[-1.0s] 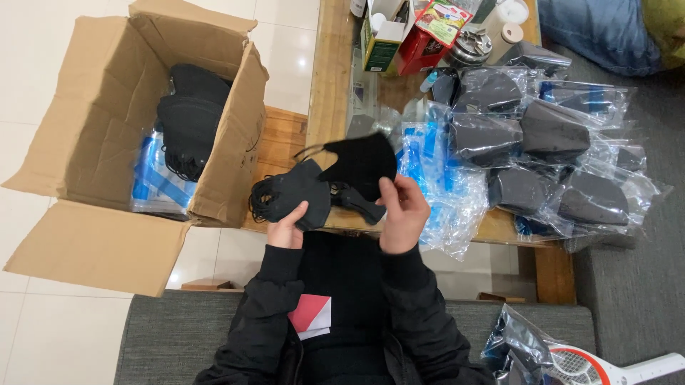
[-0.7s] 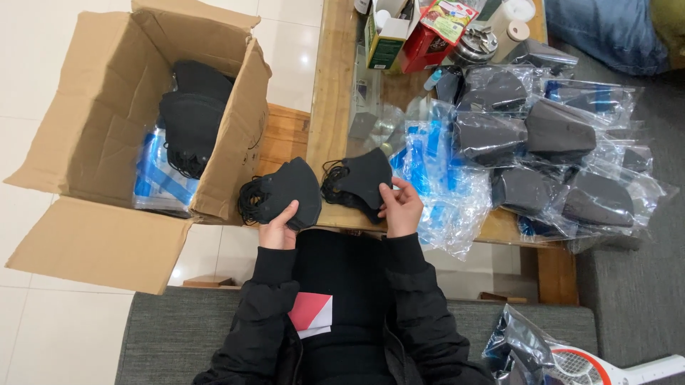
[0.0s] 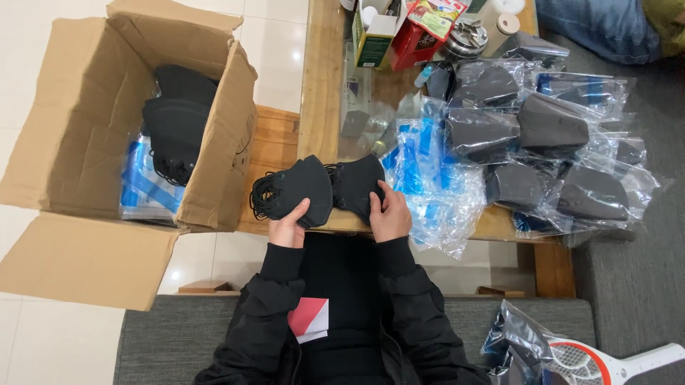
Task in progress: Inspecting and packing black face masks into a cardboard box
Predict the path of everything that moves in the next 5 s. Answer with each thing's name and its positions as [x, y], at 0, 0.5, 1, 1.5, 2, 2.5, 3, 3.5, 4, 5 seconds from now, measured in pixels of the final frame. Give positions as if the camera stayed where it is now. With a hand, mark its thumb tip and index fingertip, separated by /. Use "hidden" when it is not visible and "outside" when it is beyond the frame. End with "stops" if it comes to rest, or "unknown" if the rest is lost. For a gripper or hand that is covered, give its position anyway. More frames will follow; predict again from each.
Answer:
black face mask: hidden hidden hidden [309, 193] [306, 190] [304, 194] [357, 172] [358, 184] stops
right hand: [374, 194]/[379, 185] [374, 194]/[380, 183] [347, 197]/[340, 188] [333, 198]/[336, 181] [320, 204]/[323, 200] [325, 200]/[327, 196] [376, 180]/[380, 178] [375, 193]/[387, 175] [374, 192]/[375, 177] [340, 200]/[340, 186]

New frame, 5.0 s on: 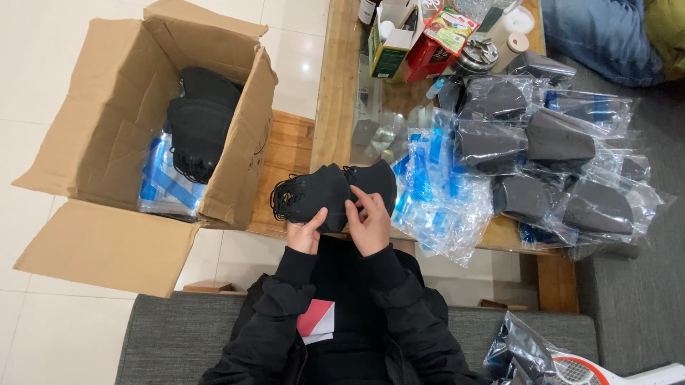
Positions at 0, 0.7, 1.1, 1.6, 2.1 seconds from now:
black face mask: [323, 196] [322, 197] [320, 198] [321, 192] [370, 177]
right hand: [353, 201]/[353, 187] [343, 204]/[350, 187] [333, 210]/[337, 210] [339, 207]/[334, 199] [388, 185]/[391, 185]

